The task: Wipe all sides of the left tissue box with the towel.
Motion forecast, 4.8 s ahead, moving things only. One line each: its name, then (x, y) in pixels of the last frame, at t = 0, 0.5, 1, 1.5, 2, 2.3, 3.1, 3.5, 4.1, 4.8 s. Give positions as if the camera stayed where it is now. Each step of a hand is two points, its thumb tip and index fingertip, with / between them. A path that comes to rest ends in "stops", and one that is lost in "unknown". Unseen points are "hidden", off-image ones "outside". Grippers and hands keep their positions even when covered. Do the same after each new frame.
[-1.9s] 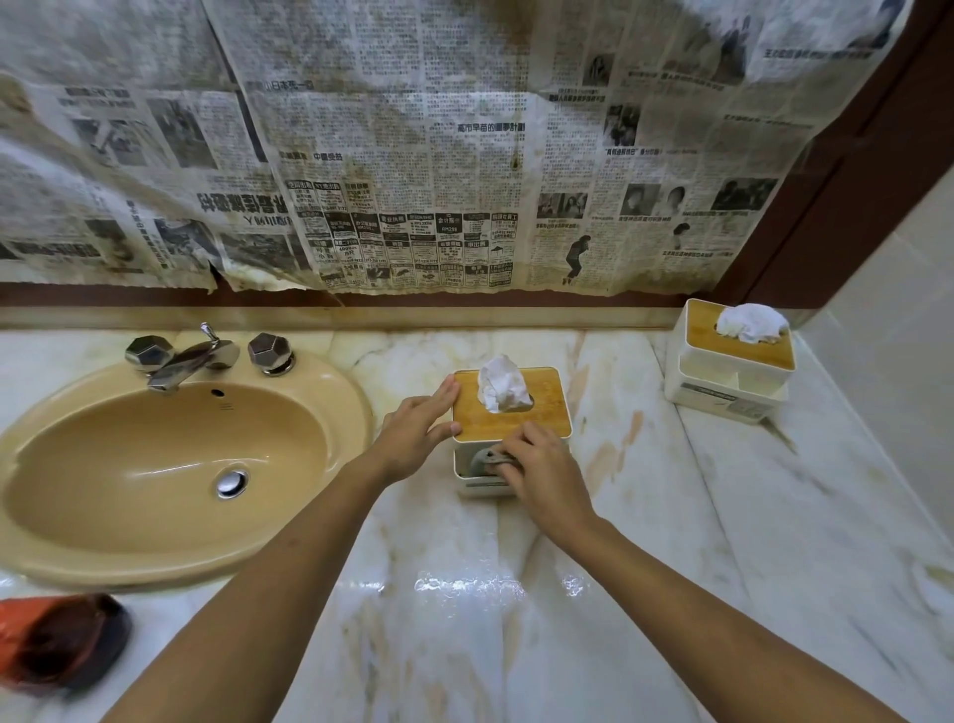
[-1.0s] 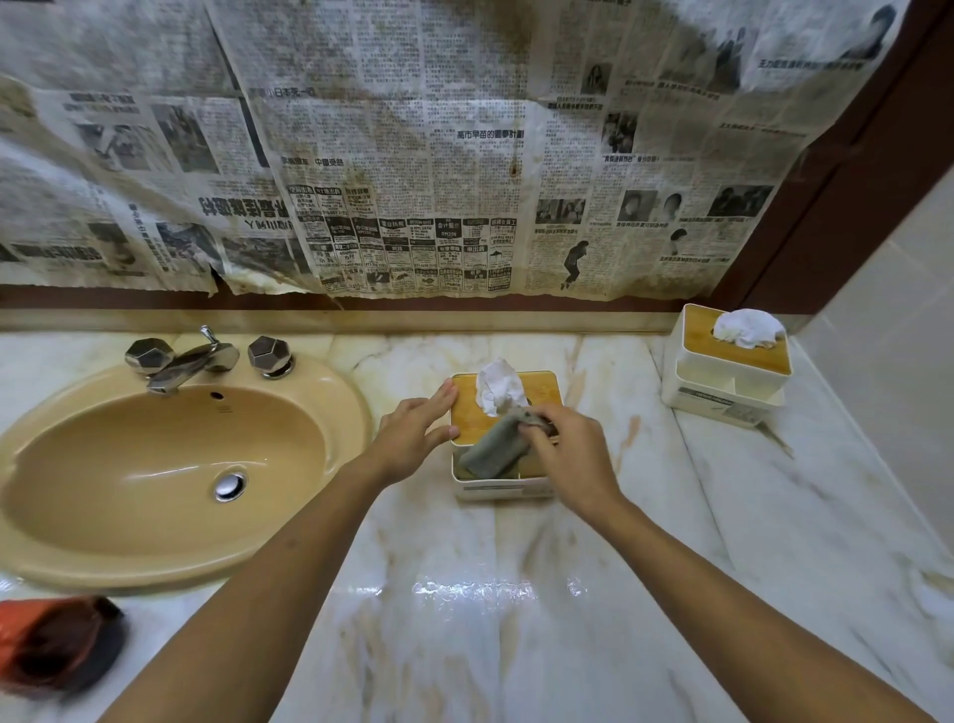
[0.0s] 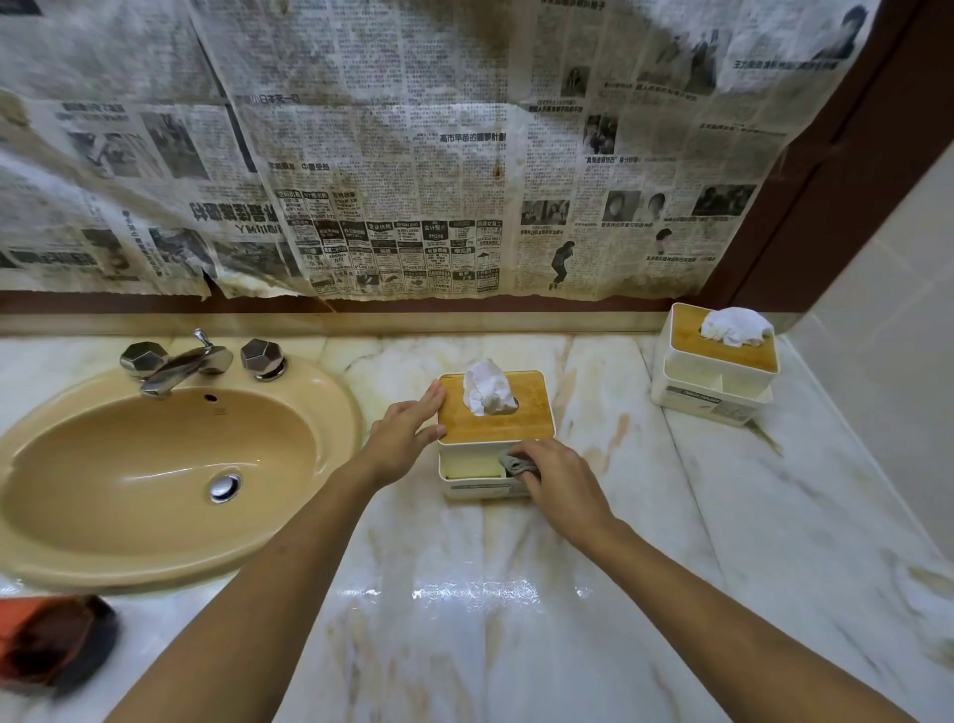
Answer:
gray-green towel: (517, 465) (525, 461) (517, 462) (522, 462) (518, 459) (522, 456) (565, 434) (556, 375) (530, 391) (530, 387)
right hand: (523, 469)/(509, 452) (557, 454)/(541, 453) (537, 457)/(519, 450) (553, 458)/(536, 447) (537, 447)/(519, 442) (538, 443)/(523, 442) (559, 407)/(554, 396) (565, 384)/(566, 364) (531, 427)/(531, 390) (535, 409)/(532, 372)

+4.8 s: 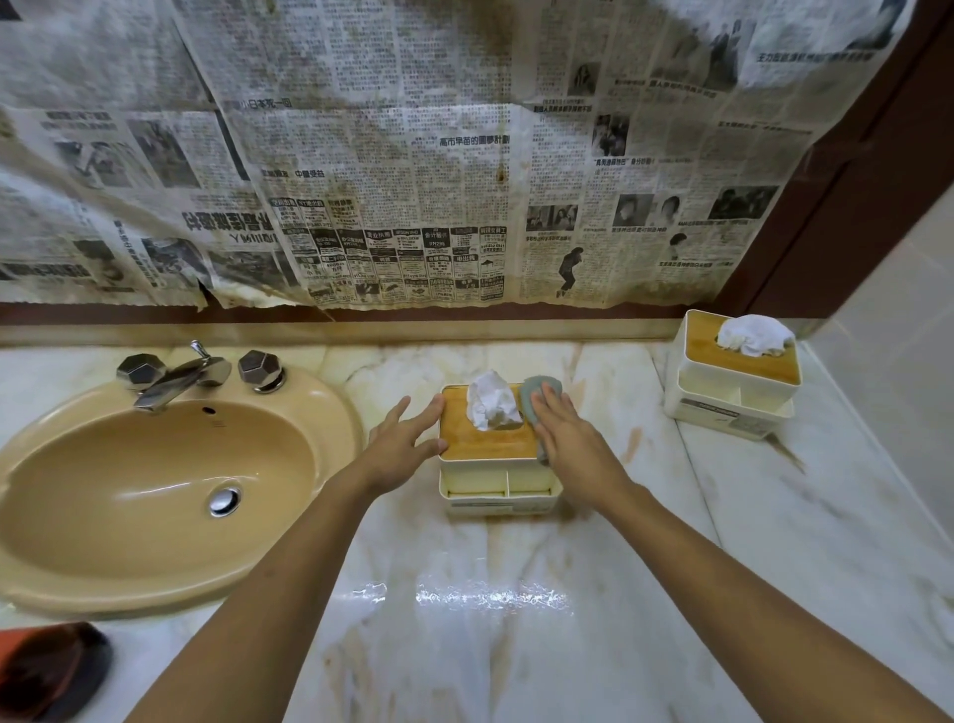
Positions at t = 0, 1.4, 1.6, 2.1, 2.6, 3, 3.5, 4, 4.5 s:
white tissue box with wooden lid: (498, 444) (482, 461) (491, 453) (490, 453) (481, 453) stops
gray-green towel: (537, 402) (558, 491) (561, 487) (557, 491) (555, 468) (513, 464) (560, 462) (544, 466) (528, 406)
left hand: (445, 436)/(443, 393) (426, 428)/(434, 415) (467, 422)/(454, 410) (488, 423)/(476, 434) (460, 429)/(448, 416) (475, 412)/(459, 400) (495, 445)/(482, 448) (429, 434)/(432, 420) (476, 457)/(451, 415)
right hand: (541, 426)/(538, 386) (552, 458)/(541, 457) (561, 453)/(546, 455) (558, 468)/(547, 464) (564, 446)/(555, 435) (522, 496)/(512, 473) (580, 446)/(578, 436) (556, 451)/(550, 440) (543, 430)/(530, 410)

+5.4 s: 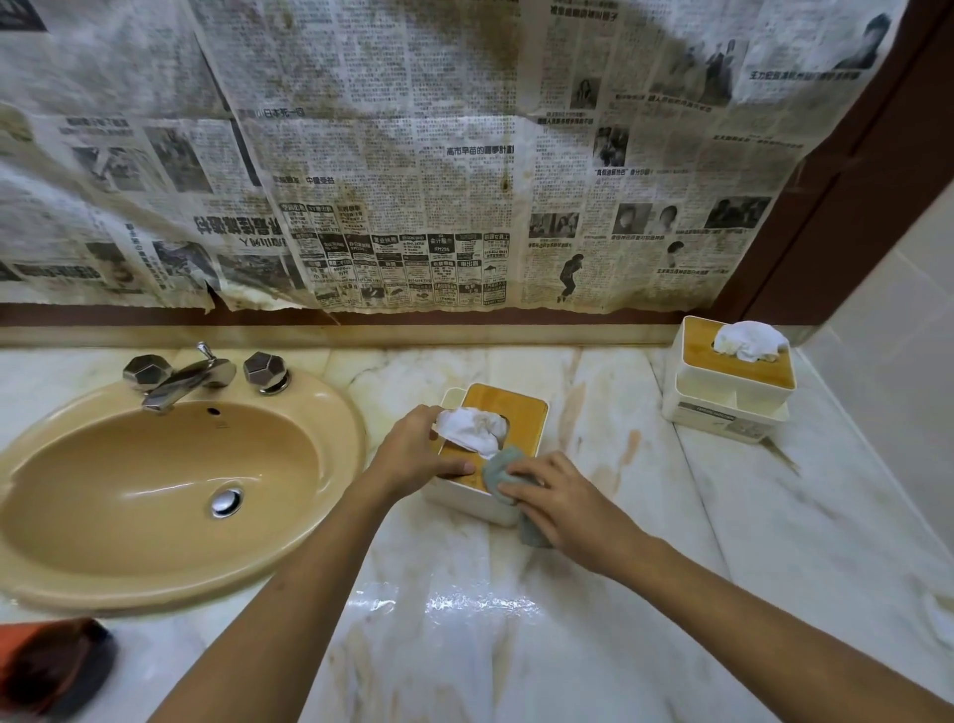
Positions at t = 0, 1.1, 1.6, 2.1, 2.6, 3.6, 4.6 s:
white tissue box with wooden lid: (486, 452) (495, 448) (503, 461) (495, 466) stops
gray-green towel: (507, 479) (565, 435) (582, 451) (535, 471) (526, 475) (531, 430) (580, 475)
left hand: (474, 468)/(451, 419) (523, 492)/(484, 381) (468, 509)/(474, 387) (485, 512)/(450, 397) (485, 507)/(448, 403) (486, 499)/(448, 408) (465, 493)/(444, 397)
right hand: (522, 507)/(504, 491) (575, 405)/(566, 401) (596, 425)/(588, 419) (549, 501)/(534, 487) (537, 496)/(524, 495) (547, 439)/(529, 433) (583, 440)/(566, 442)

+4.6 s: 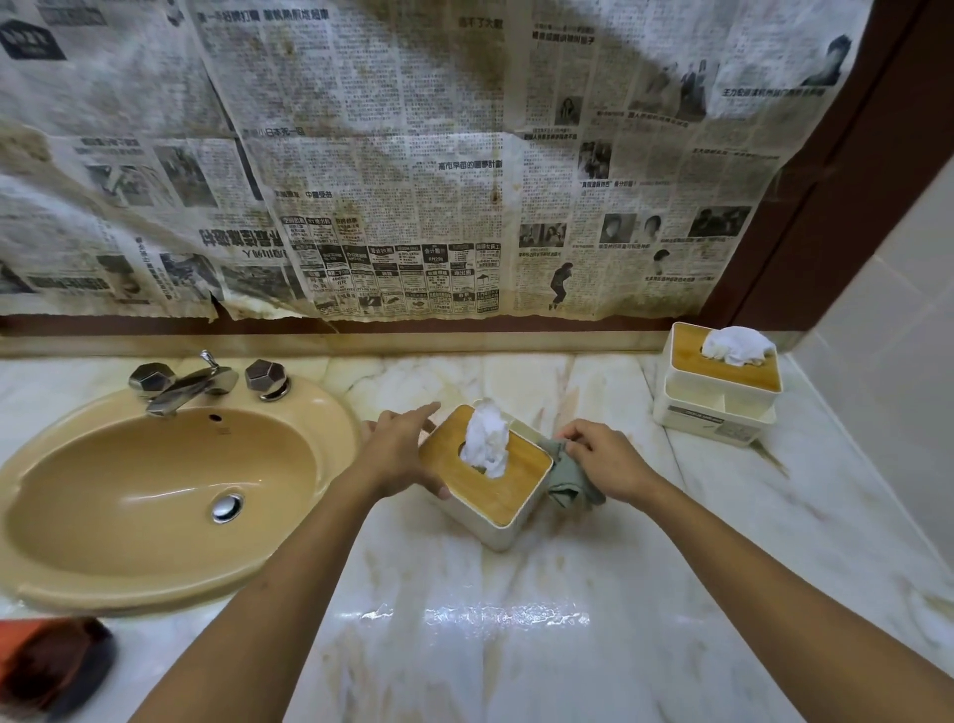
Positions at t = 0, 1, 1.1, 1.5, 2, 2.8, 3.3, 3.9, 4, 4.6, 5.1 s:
white tissue box with wooden lid: (486, 473) (485, 469) (484, 469) (483, 468) (483, 469) (485, 469) (492, 470) (497, 492) (496, 492) (502, 505) (506, 505)
gray-green towel: (569, 476) (560, 480) (546, 466) (476, 482) (496, 475) (526, 475) (555, 446) (580, 463) (568, 448) (595, 514) (595, 452)
left hand: (456, 493)/(438, 401) (474, 432)/(460, 439) (458, 432)/(449, 439) (451, 440)/(445, 442) (447, 441)/(442, 443) (462, 443)/(447, 421) (497, 479)/(450, 420) (453, 524)/(449, 422) (444, 515)/(438, 443) (436, 481)/(435, 454) (459, 430)/(461, 424)
right hand: (572, 441)/(555, 443) (567, 445)/(552, 444) (554, 434)/(541, 432) (496, 516)/(481, 515) (510, 503)/(494, 498) (535, 453)/(517, 455) (575, 422)/(556, 425) (605, 437)/(582, 438) (595, 430)/(574, 427) (602, 491)/(578, 492) (603, 413)/(583, 426)

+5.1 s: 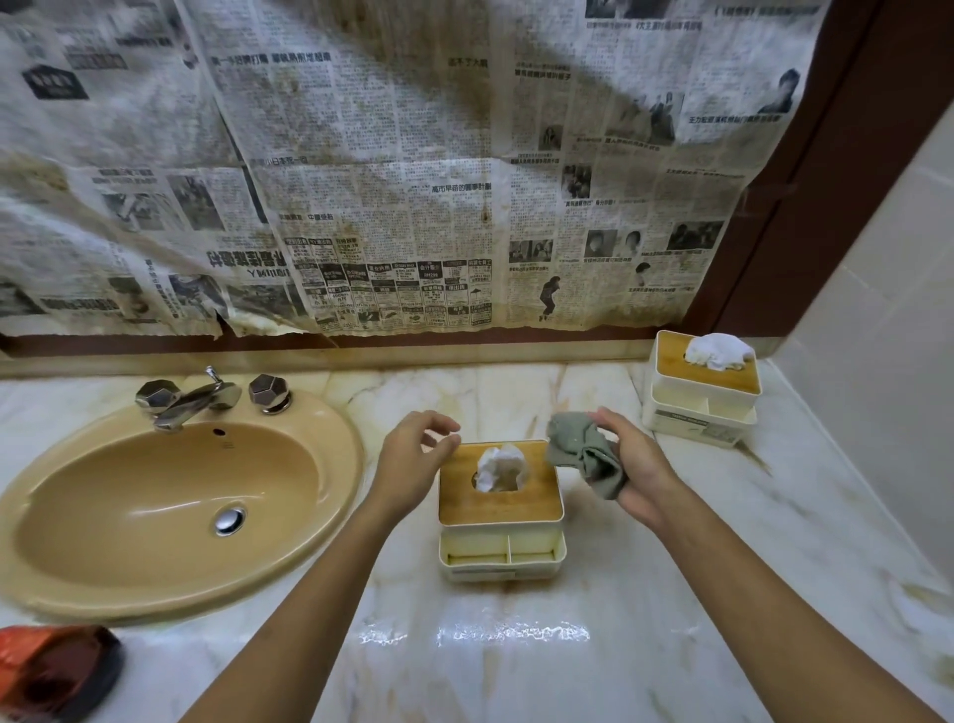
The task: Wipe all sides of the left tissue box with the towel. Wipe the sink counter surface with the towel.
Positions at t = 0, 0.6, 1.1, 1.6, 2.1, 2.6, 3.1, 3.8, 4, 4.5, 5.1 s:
gray-green towel: (584, 452) (510, 392) (467, 401) (429, 373) (393, 401) (394, 458) (372, 410) (442, 443) (462, 417) (399, 435) (377, 399)
left hand: (456, 434)/(457, 429) (481, 372)/(475, 380) (467, 376)/(469, 349) (395, 347)/(406, 327) (368, 375)/(372, 365) (337, 407)/(341, 399) (330, 409)/(316, 393) stops
right hand: (591, 415)/(572, 428) (528, 408)/(513, 367) (456, 408)/(452, 380) (462, 333)/(455, 354) (411, 380)/(417, 387) (396, 465)/(388, 453) (382, 434)/(370, 407) (459, 450)/(428, 433) (476, 420)/(460, 410) (419, 450)/(392, 450) (389, 416)/(370, 403)

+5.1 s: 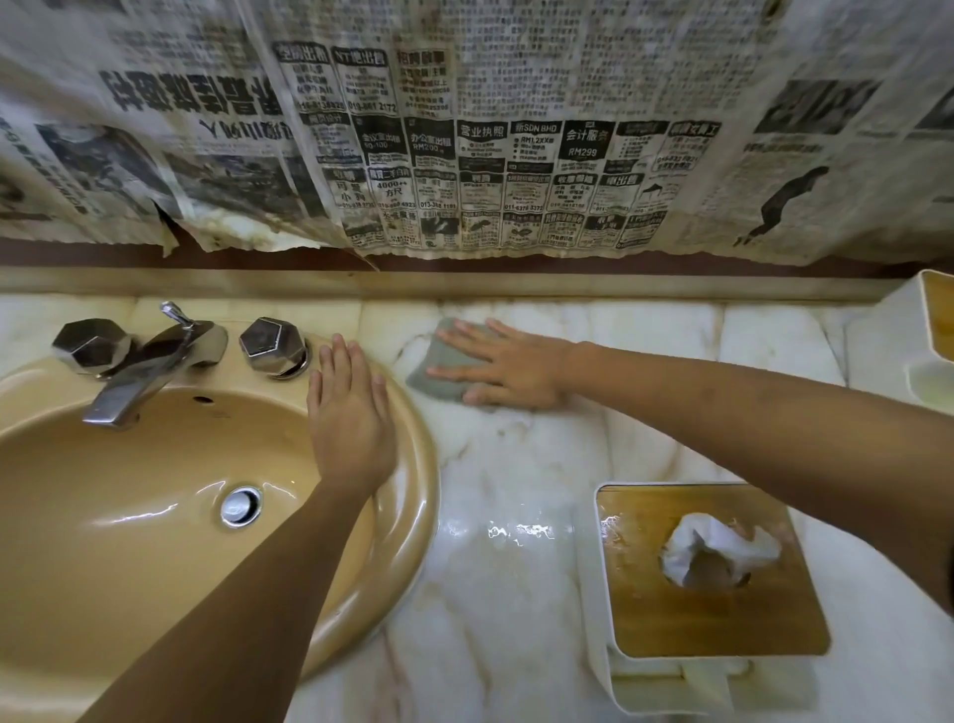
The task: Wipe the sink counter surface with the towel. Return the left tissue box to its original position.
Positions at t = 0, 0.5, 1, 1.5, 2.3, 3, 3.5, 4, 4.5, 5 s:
white tissue box with wooden lid: (705, 595) (705, 595) (705, 595) (705, 595) (705, 595) (700, 593) (676, 550) (536, 363) (505, 351) (505, 352)
gray-green towel: (447, 362) (535, 402) (460, 404) (557, 396) (738, 457) (723, 473) stops
left hand: (372, 377)/(348, 345) (372, 377)/(348, 345) (369, 376)/(346, 345) (372, 377)/(347, 344) (544, 466)/(555, 461) (593, 575)/(612, 572) (531, 527)/(562, 516) (426, 346)/(458, 337) (420, 323)/(439, 321) (422, 332)/(433, 323)
right hand: (467, 390)/(434, 363) (562, 432)/(519, 405) (476, 434)/(437, 420) (571, 424)/(537, 397) (771, 504)/(739, 467) (831, 591)/(796, 562) (822, 558)/(789, 562) (633, 342)/(609, 365) (587, 327)/(565, 337) (584, 339)/(569, 324)

